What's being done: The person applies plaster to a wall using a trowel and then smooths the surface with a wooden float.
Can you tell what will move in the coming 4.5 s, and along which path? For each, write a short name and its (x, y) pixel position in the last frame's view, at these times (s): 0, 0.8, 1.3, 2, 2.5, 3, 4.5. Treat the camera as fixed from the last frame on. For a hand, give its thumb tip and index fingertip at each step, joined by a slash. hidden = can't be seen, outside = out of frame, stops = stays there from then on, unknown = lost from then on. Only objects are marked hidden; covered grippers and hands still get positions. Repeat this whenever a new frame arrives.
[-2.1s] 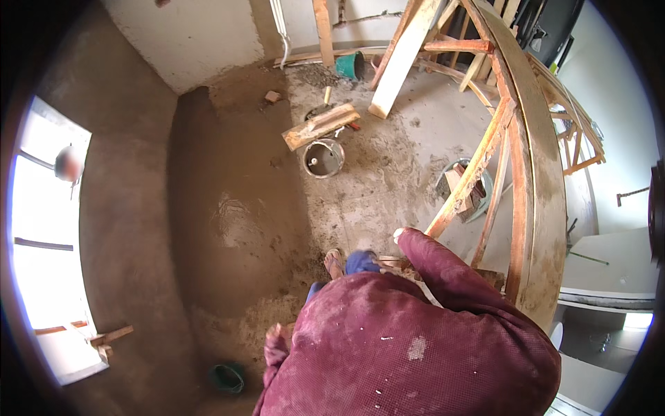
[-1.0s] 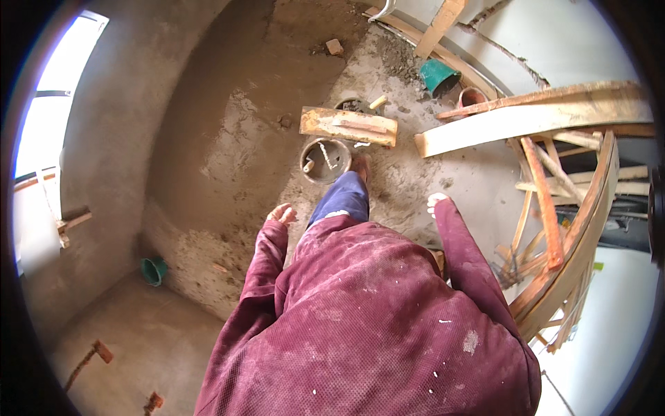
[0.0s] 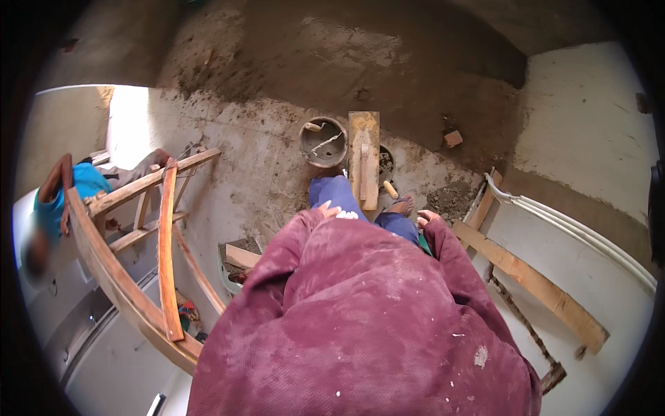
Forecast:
wooden float: (364, 159) (364, 159) (364, 159) (364, 159) (359, 153) (362, 157) (267, 225)
pointed steel trowel with wooden handle: (389, 187) (389, 187) (389, 187) (389, 187) (388, 187) (410, 197) (349, 183)
orange water bucket with a small trowel in it: (323, 141) (323, 141) (314, 144) (257, 173) (269, 143) stops
grey bucket of mortar: (383, 161) (383, 161) (383, 161) (383, 161) (383, 161) (383, 161) (362, 156)
left hand: (338, 212)/(328, 202) (348, 243)/(329, 227) (342, 239)/(333, 233) (345, 236)/(335, 230) (365, 202)/(352, 193) (370, 178)/(364, 178) (286, 248)/(282, 253)
right hand: (416, 221)/(417, 213) (357, 175)/(358, 170) (321, 152)/(323, 148) (258, 154)/(261, 151) (373, 180)/(377, 174) (408, 205)/(411, 201) (347, 191)/(347, 185)

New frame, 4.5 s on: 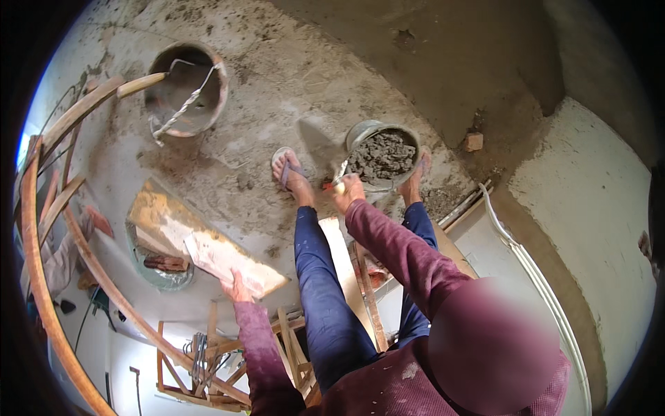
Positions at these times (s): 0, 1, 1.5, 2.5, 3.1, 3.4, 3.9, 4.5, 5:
wooden float: (203, 241) (198, 122) stops
pointed steel trowel with wooden handle: (339, 179) (389, 139) (359, 79) (420, 291) (404, 332) (422, 311) (438, 165) (317, 113) (313, 99)
grey bucket of mortar: (382, 156) (378, 162) (338, 114) (296, 113) stops
left hand: (233, 272)/(225, 272) (198, 152)/(178, 152) (245, 156)/(216, 148) (363, 338)/(356, 338) (337, 345)/(328, 343) (371, 344)/(349, 349) (386, 261)/(381, 262) (427, 214)/(425, 212) (388, 204)/(380, 194)
right hand: (333, 191)/(334, 181) (387, 185)/(390, 180) (352, 140)/(354, 135) (438, 339)/(444, 320) (420, 375)/(414, 361) (434, 349)/(429, 338) (443, 197)/(439, 177) (347, 130)/(337, 114) (379, 100)/(354, 83)

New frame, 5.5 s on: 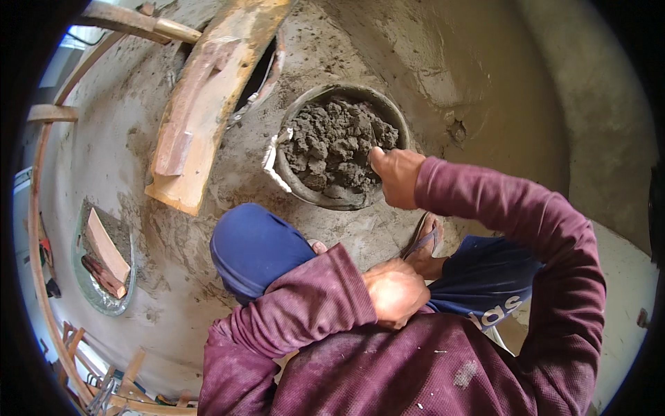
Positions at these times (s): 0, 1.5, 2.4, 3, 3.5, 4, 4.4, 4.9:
wooden float: (208, 104) (124, 155) (174, 160) (181, 126) stops
pointed steel trowel with wooden handle: (372, 140) (395, 146) (380, 170) (390, 196) (382, 174) (389, 183) (476, 147) (491, 134)
left hand: (401, 312)/(399, 299) (142, 225)/(125, 220) (174, 210)/(151, 200) (164, 192)/(181, 166) (207, 154)/(228, 136) (195, 158)/(218, 134) (208, 175)/(229, 149) (227, 152)/(236, 133)
right hand: (398, 182)/(387, 159) (438, 189)/(427, 163) (417, 211)/(405, 178) (420, 231)/(415, 207) (397, 208)/(393, 185) (421, 217)/(410, 192) (501, 186)/(492, 167) (490, 173)/(495, 164)

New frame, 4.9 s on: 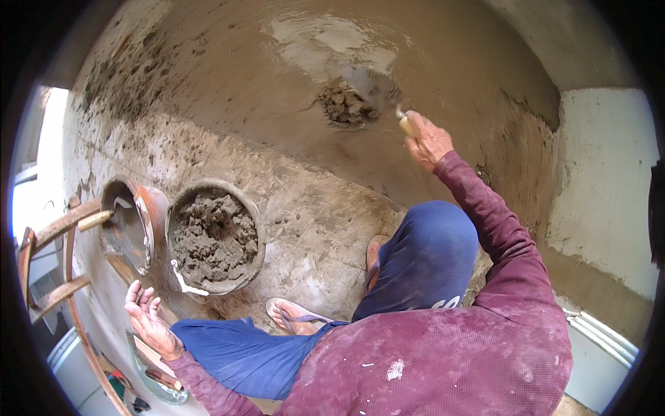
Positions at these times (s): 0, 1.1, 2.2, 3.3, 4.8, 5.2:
pointed steel trowel with wooden handle: (378, 92) (380, 95) (342, 89) (281, 146) (221, 179) (343, 47)
left hand: (126, 307)/(135, 284) (123, 293)/(134, 270) (127, 286)/(137, 262) (158, 250)/(181, 248) (149, 249)/(174, 234) (151, 302)/(169, 288)
right hand: (408, 135)/(407, 121) (399, 119)/(404, 117) (356, 125)/(359, 120) (360, 167)/(369, 145) (275, 192)/(297, 189) (365, 71)/(366, 64)

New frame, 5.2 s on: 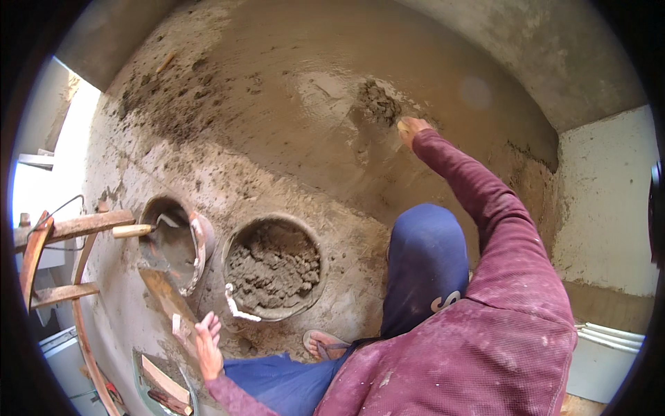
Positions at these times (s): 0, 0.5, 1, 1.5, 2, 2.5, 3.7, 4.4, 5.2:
pointed steel trowel with wooden handle: (384, 109) (378, 102) (367, 109) (402, 118) (371, 121) (351, 97) (446, 129) (425, 100) (468, 136)
left hand: (195, 324)/(210, 314) (195, 332)/(202, 326) (197, 320)/(208, 320) (200, 324)/(213, 324) (206, 307)/(216, 310) (208, 312)/(218, 315) (203, 305)/(213, 304) (214, 306)/(222, 309) (201, 300)/(193, 289)
right hand: (402, 131)/(402, 125) (396, 121)/(400, 120) (380, 127)/(385, 127) (413, 150)/(410, 142) (398, 139)/(401, 138) (373, 112)/(375, 112) (444, 144)/(445, 149) (437, 120)/(437, 123) (474, 163)/(478, 153)

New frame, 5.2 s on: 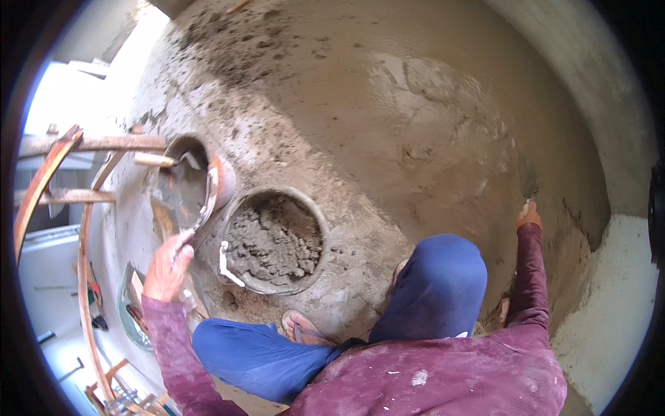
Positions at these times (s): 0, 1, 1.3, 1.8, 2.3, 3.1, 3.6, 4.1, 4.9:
pointed steel trowel with wooden handle: (528, 182) (327, 53) (407, 55) (337, 68) (300, 41) (351, 76) (419, 113) (484, 149) (490, 200)
left hand: (190, 251)/(188, 236) (207, 196)/(183, 172) (201, 199)/(179, 175) (205, 196)/(180, 172) (201, 196)/(178, 177) (202, 192)/(179, 171) (201, 190)/(177, 167) (168, 187)/(158, 169) (166, 196)/(171, 185)
right hand: (523, 213)/(531, 204) (342, 65)/(347, 63) (409, 67)/(413, 63) (353, 85)/(355, 80) (307, 58)/(305, 49) (376, 105)/(370, 89) (434, 149)/(430, 129) (469, 177)/(467, 164) (466, 229)/(463, 218)

